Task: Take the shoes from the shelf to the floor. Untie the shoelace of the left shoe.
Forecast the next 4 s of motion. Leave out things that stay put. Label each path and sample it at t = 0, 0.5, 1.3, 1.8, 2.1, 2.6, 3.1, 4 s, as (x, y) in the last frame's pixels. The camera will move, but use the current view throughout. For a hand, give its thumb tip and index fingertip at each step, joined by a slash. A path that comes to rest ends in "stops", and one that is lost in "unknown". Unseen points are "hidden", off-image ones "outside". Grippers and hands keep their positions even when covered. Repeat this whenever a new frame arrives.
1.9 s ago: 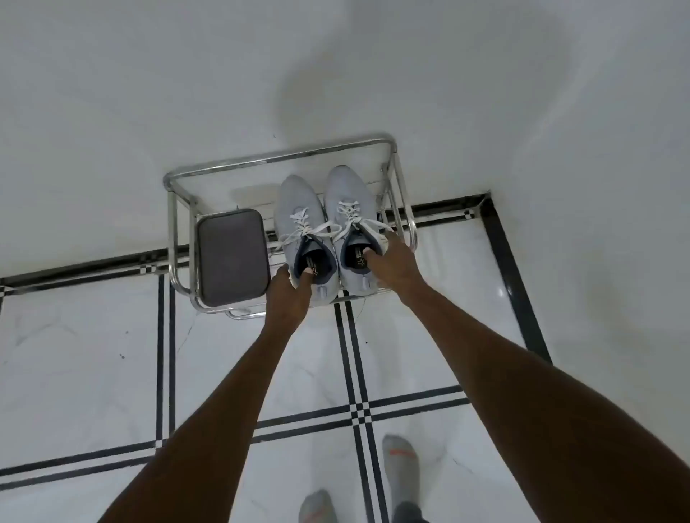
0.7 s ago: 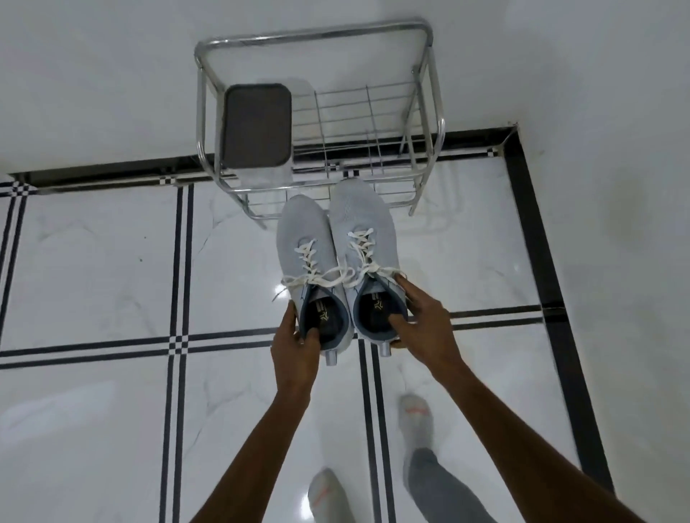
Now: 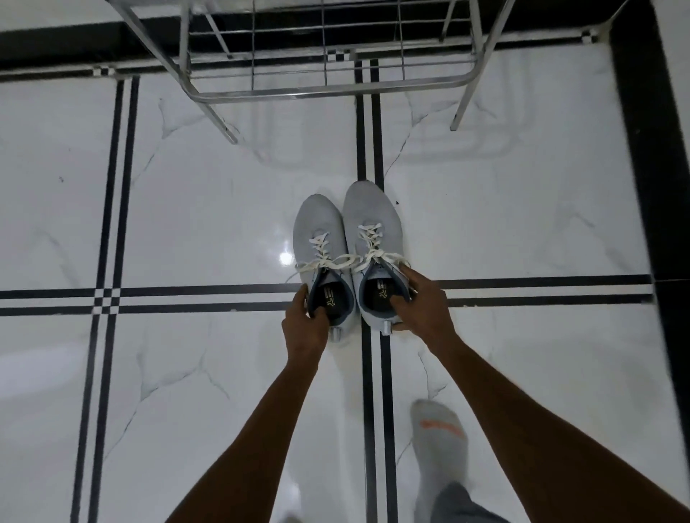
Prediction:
grey sneaker: (323, 264) (320, 260) (297, 282) (297, 282) (297, 282) (289, 287) (289, 293) (295, 298)
grey sneaker: (375, 254) (373, 247) (413, 232) stops
white shoelace: (321, 259) (320, 257) (291, 280) (291, 270) (288, 276) (281, 278) (282, 287) (286, 291)
left hand: (320, 313)/(309, 287) (319, 297)/(304, 271) (277, 293)/(276, 281) (227, 296)/(230, 293) (284, 296)/(271, 293) (292, 296)/(274, 285) (274, 306)/(272, 292) (258, 293)/(268, 295)
right hand: (394, 300)/(399, 265) (395, 282)/(396, 254) (326, 267)/(330, 261) (370, 247)/(368, 250) (312, 300)/(320, 273) (298, 292)/(301, 270) (305, 291)/(309, 286) (312, 294)/(313, 292)

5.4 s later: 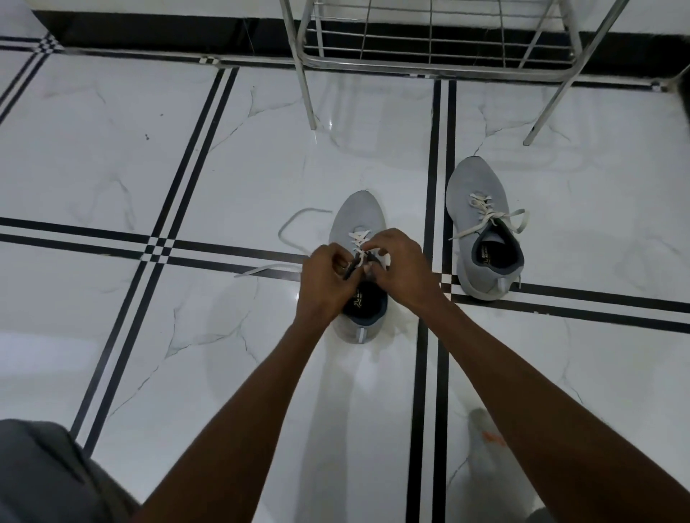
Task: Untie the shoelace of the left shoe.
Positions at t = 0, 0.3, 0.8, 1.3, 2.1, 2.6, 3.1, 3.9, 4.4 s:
left hand: (363, 267)/(348, 261) (347, 267)/(343, 264) (343, 266)/(340, 260) (343, 266)/(340, 260) (336, 265)/(334, 262) (367, 264)/(370, 267) (361, 264)/(365, 253) (328, 252)/(332, 250) (334, 253)/(339, 256)
right hand: (369, 265)/(364, 248) (359, 262)/(360, 263) (355, 266)/(354, 262) (351, 268)/(351, 264) (387, 266)/(389, 266) (383, 265)/(384, 263) (379, 264)/(378, 264) (375, 265)/(374, 268) (372, 265)/(369, 272)

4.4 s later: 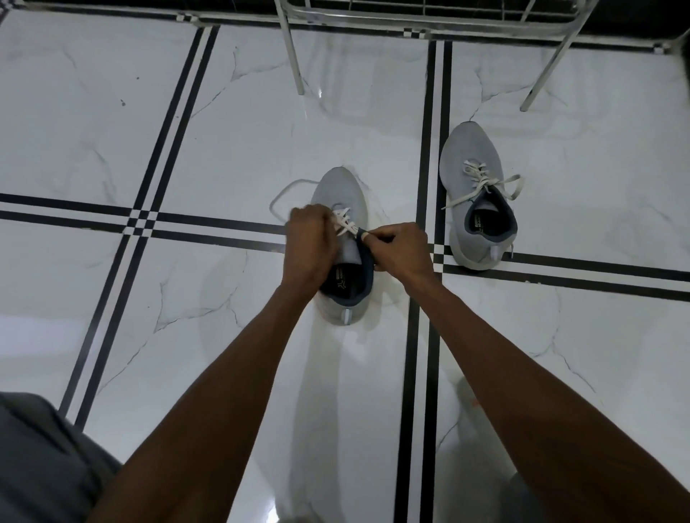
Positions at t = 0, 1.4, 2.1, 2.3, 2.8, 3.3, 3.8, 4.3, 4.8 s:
left hand: (324, 222)/(330, 225) (334, 232)/(334, 231) (335, 232)/(334, 233) (331, 234)/(329, 234) (334, 234)/(333, 233) (330, 239)/(325, 238) (326, 240)/(324, 242) (325, 243)/(324, 242) (348, 238)/(354, 233)
right hand: (363, 234)/(360, 241) (364, 217)/(364, 203) (354, 235)/(341, 227) (380, 214)/(368, 208) (349, 238)/(347, 239) (345, 232)/(344, 207) (384, 207)/(378, 211) (369, 239)/(367, 243) (364, 239)/(362, 239)

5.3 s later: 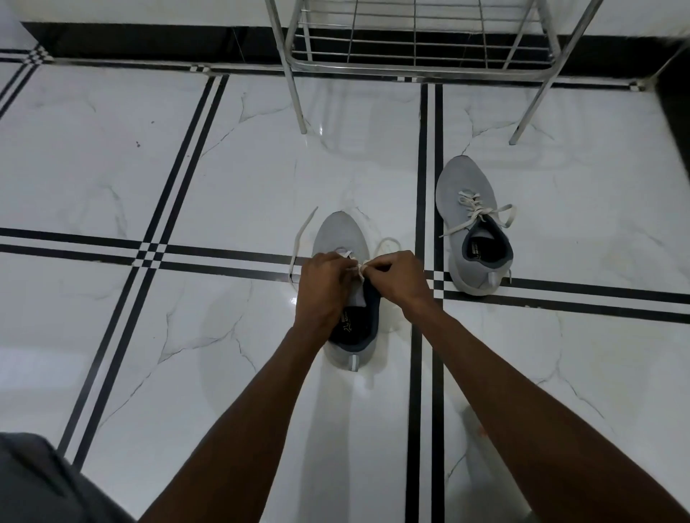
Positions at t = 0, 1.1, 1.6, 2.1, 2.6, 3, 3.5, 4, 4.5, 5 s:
white shoelace: (354, 263) (354, 262) (347, 262) (333, 269) (346, 265) (351, 263) (351, 263) (347, 262) (344, 262) (355, 263)
left hand: (349, 271)/(355, 270) (352, 273)/(355, 272) (310, 251)/(288, 242) (330, 274)/(335, 271) (332, 275)/(333, 273) (331, 277)/(333, 277) (330, 278)/(331, 278) (331, 277)/(332, 278) (336, 276)/(334, 274) (343, 269)/(351, 260)
right hand: (366, 269)/(363, 269) (369, 269)/(364, 271) (368, 273)/(370, 268) (342, 271)/(343, 270) (364, 259)/(360, 256) (400, 242)/(399, 238) (402, 239)/(395, 241) (369, 254)/(369, 262) (352, 276)/(360, 278) (365, 269)/(361, 270)

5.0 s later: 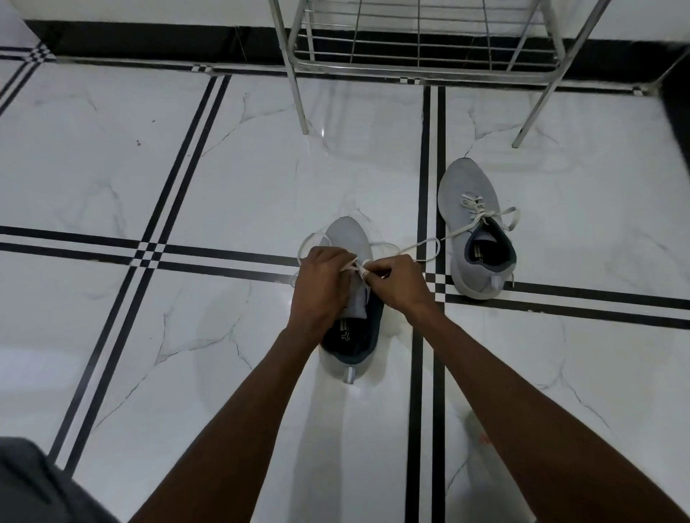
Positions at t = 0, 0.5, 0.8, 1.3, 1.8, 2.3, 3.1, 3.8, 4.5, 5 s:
left hand: (344, 271)/(352, 262) (336, 262)/(338, 246) (337, 261)/(341, 266) (349, 269)/(355, 268) (351, 272)/(355, 273) (336, 262)/(327, 262) (333, 275)/(337, 276) stops
right hand: (367, 271)/(362, 272) (368, 273)/(362, 276) (371, 276)/(365, 276) (370, 275)/(365, 274) (371, 278)/(366, 283) (372, 280)/(371, 274) (368, 260)/(365, 251) (360, 268)/(360, 275) (407, 243)/(407, 248) (377, 251)/(376, 257)

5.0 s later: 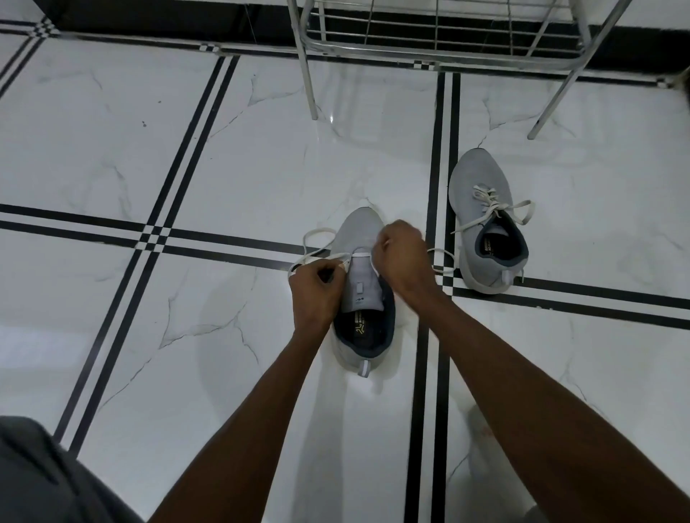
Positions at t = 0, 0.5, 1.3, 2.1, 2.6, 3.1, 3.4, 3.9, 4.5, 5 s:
grey sneaker: (361, 290) (358, 288) (352, 298) (350, 298) (348, 298) (352, 298) (353, 298) stops
white shoelace: (360, 254) (358, 253) (361, 261) (345, 256) (358, 263) (356, 257) (360, 260) (363, 266) (359, 263) (364, 266)
left hand: (343, 265)/(345, 267) (342, 267)/(344, 263) (353, 259)/(347, 268) (309, 254)/(309, 247) (347, 260)/(342, 265) (339, 250)/(342, 236) (341, 254)/(343, 263) (356, 265)/(356, 266) (347, 261)/(342, 267) (364, 268)/(358, 267)
right hand: (386, 241)/(384, 247) (370, 260)/(377, 272) (376, 268)/(370, 273) (374, 270)/(363, 270) (370, 270)/(370, 281) (376, 270)/(371, 279) (377, 269)/(371, 275) (373, 270)/(369, 274) (375, 271)/(371, 278) (375, 268)/(371, 269)

